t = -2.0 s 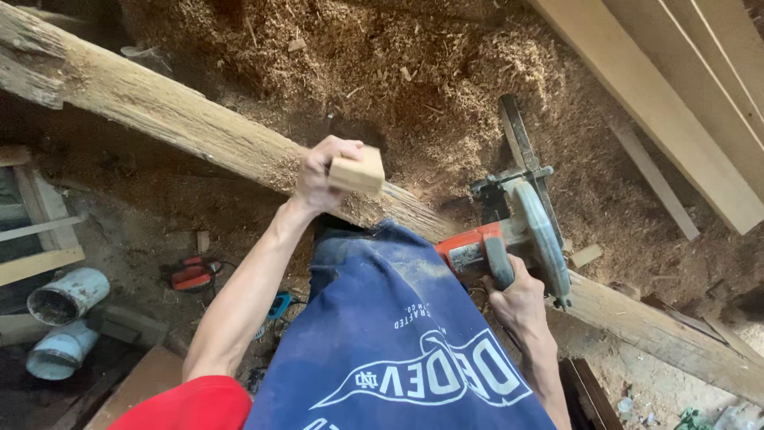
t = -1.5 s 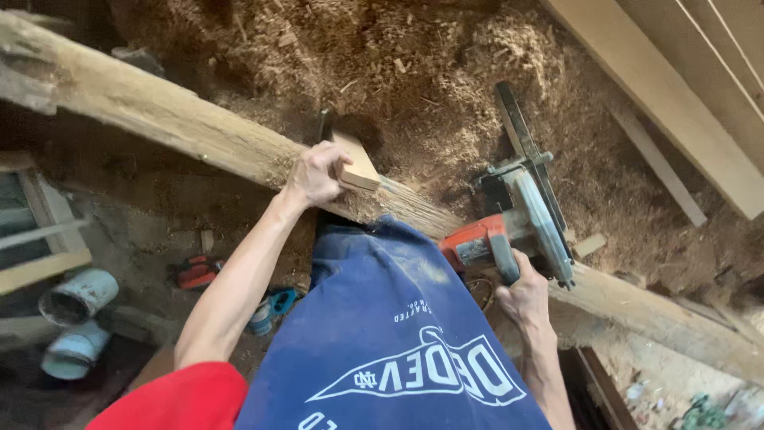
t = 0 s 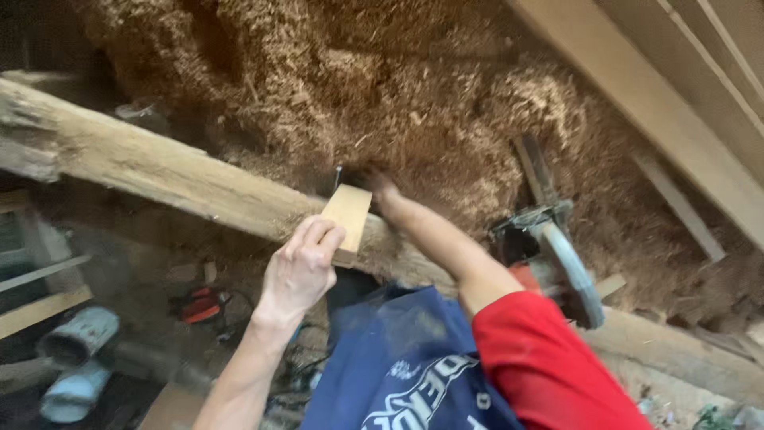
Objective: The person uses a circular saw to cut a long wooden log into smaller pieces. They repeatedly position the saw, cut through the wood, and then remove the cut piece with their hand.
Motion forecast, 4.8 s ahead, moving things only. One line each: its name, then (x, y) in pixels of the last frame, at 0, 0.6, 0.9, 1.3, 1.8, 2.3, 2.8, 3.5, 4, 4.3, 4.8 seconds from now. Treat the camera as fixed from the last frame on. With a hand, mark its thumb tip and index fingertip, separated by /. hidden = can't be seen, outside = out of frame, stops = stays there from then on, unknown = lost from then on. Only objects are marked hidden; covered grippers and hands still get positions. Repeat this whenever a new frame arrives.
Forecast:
orange and grey circular saw: (544, 263) (544, 263) (544, 263) (511, 272) (507, 293) (353, 286) (344, 284) (331, 280) (325, 279) (319, 277) (350, 287)
short light wooden plank: (346, 221) (359, 226) (343, 236) (308, 245) (309, 238) (290, 238) hidden hidden (323, 220) stops
left hand: (321, 248)/(340, 235) (348, 219)/(355, 207) (344, 224)/(351, 203) (334, 237)/(306, 193) (314, 229)/(290, 204) (290, 234)/(305, 224) (293, 249)/(285, 219) (275, 247)/(266, 221) (273, 235)/(262, 219) (274, 233)/(262, 219) (262, 238)/(248, 208)
right hand: (365, 191)/(360, 182) (391, 215)/(391, 191) (444, 265)/(459, 239) (495, 329)/(513, 306) (479, 374)/(495, 346) (356, 375)/(337, 333) (339, 374)/(335, 342) (325, 368)/(320, 341) (311, 366)/(308, 338) (302, 364)/(300, 341) (349, 396)/(323, 338)

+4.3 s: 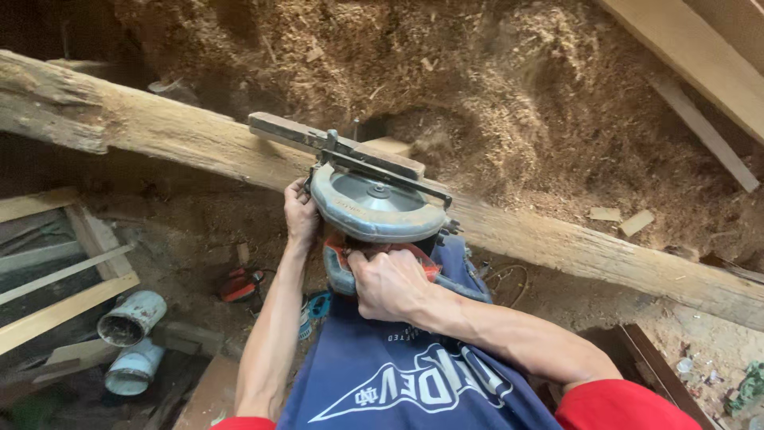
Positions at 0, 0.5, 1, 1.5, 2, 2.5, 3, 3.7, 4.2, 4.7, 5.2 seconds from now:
orange and grey circular saw: (372, 213) (402, 218) (593, 210) (645, 218) (599, 205) (597, 204) (594, 211) (589, 202) (581, 195) (587, 188) (610, 179)
short light wooden plank: (384, 147) (384, 147) (387, 151) (418, 148) (415, 150) (412, 151) (418, 154) (419, 156) (385, 146) (375, 153) (395, 153)
left hand: (320, 190)/(306, 179) (312, 188)/(295, 163) (397, 164)/(373, 141) (406, 164)/(378, 140) (407, 171)/(371, 129) (400, 171)/(373, 135) (404, 168)/(393, 137) (399, 176)/(377, 138) (391, 158)/(356, 130) (387, 161)/(353, 135) (400, 196)/(359, 162)
right hand: (368, 286)/(363, 266) (419, 307)/(388, 255) (575, 262)/(596, 231) (617, 258)/(634, 234) (567, 244)/(585, 221) (564, 238)/(582, 220) (563, 247)/(582, 227) (564, 245)/(586, 224) (563, 238)/(584, 218) (572, 239)/(591, 221) (537, 171)/(530, 149)

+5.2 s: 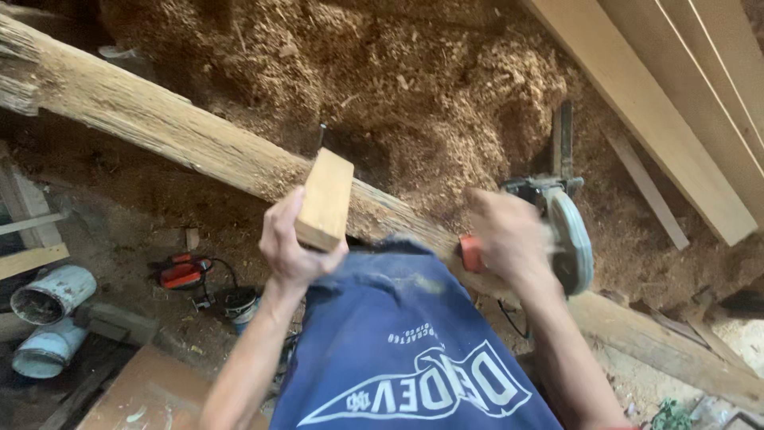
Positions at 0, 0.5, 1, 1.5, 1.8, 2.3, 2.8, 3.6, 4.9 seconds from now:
orange and grey circular saw: (547, 239) (547, 239) (547, 239) (547, 239) (547, 239) (547, 239) (547, 239) (547, 249) (384, 231)
short light wooden plank: (325, 199) (254, 77) (306, 101) (335, 150) (331, 158) (319, 165) (310, 169) (352, 182) hidden
left hand: (340, 230)/(299, 194) (329, 239)/(275, 205) (358, 196)/(320, 162) (363, 189)/(331, 163) (363, 183)/(331, 158) (358, 176)/(340, 157) (348, 177)/(318, 150) (340, 176)/(326, 177) (295, 203)/(290, 198)
right hand: (480, 222)/(478, 199) (363, 177)/(354, 168) (394, 186)/(396, 175) (406, 172)/(411, 148) (394, 164)/(407, 138) (386, 118)/(398, 92) (383, 133)/(391, 109) (523, 287)/(538, 274) (373, 309)/(369, 284)

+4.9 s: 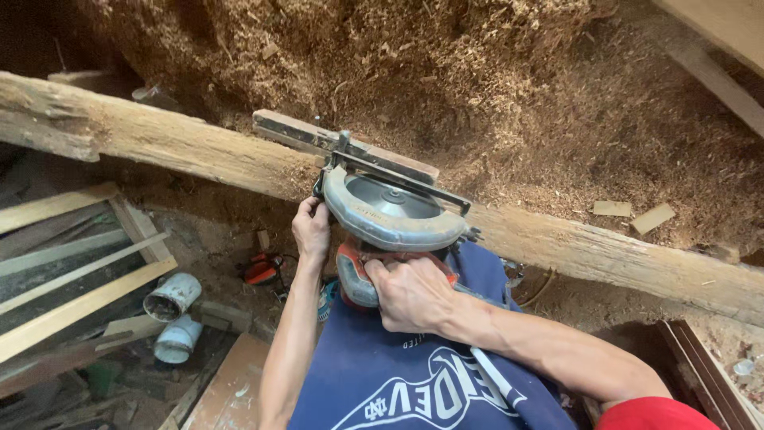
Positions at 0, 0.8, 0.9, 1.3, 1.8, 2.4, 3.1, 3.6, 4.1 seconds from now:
orange and grey circular saw: (387, 220) (340, 217) (332, 218) (310, 217) (295, 215) (330, 214) outside outside (679, 173)
short light wooden plank: hidden hidden hidden hidden (296, 146) (296, 146) (357, 147) (379, 153) (363, 164)
left hand: (323, 202)/(320, 197) (297, 197)/(299, 192) (293, 197)/(296, 192) (294, 195)/(299, 193) (294, 192)/(300, 193) (301, 175)/(278, 155) (366, 151)/(342, 137) (367, 160)/(343, 134) (365, 174)/(343, 151)
right hand: (389, 297)/(382, 273) (349, 289)/(343, 269) (341, 289)/(335, 268) (321, 291)/(318, 267) (316, 291)/(315, 269) (396, 290)/(378, 238) (662, 270)/(693, 248) (653, 257)/(685, 234) (646, 238)/(639, 210)

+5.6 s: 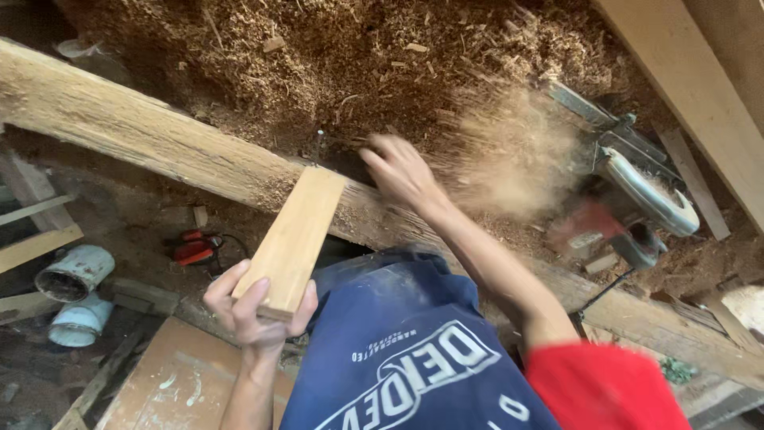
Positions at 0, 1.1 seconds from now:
short light wooden plank: (290, 241) (286, 185)
left hand: (307, 286)/(262, 282) (324, 215)/(297, 203)
right hand: (371, 164)/(362, 148) (421, 182)/(424, 167)

